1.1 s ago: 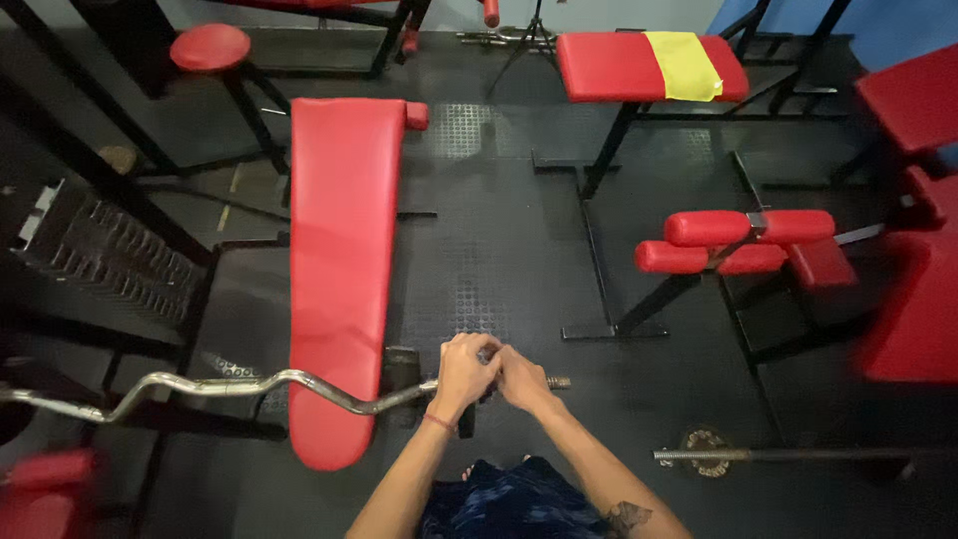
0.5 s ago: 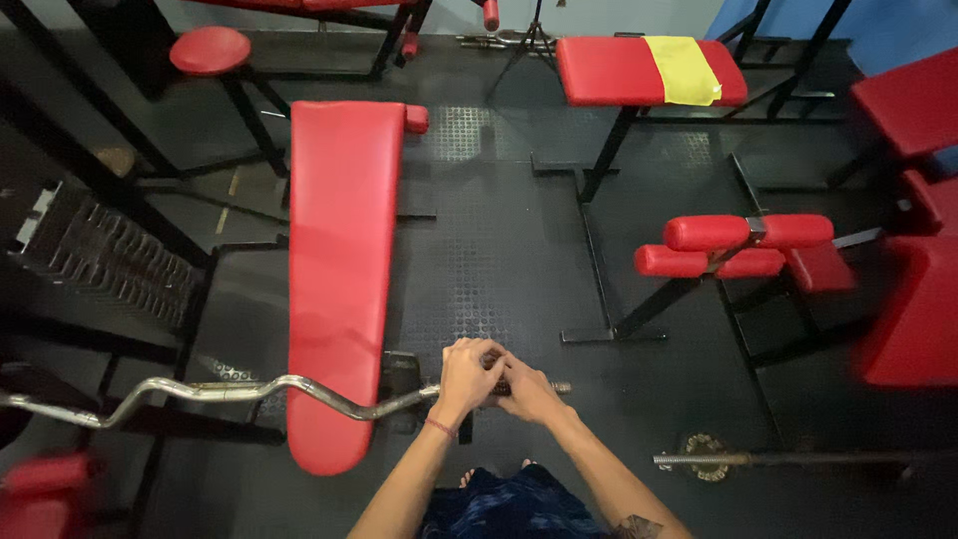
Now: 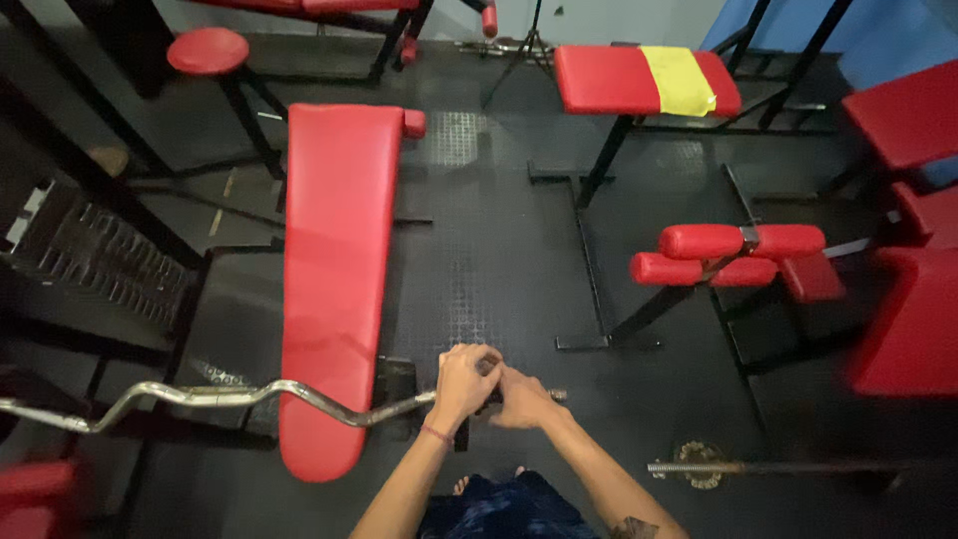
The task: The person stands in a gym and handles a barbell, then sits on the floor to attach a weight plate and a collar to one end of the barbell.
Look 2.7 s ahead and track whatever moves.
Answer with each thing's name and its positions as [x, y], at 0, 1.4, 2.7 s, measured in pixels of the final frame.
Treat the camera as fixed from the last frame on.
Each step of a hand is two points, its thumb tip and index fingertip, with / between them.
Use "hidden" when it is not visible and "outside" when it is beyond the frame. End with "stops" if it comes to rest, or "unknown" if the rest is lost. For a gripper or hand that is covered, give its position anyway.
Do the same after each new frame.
right hand: [485, 421]/[491, 372] [491, 417]/[494, 379] [482, 407]/[487, 397]

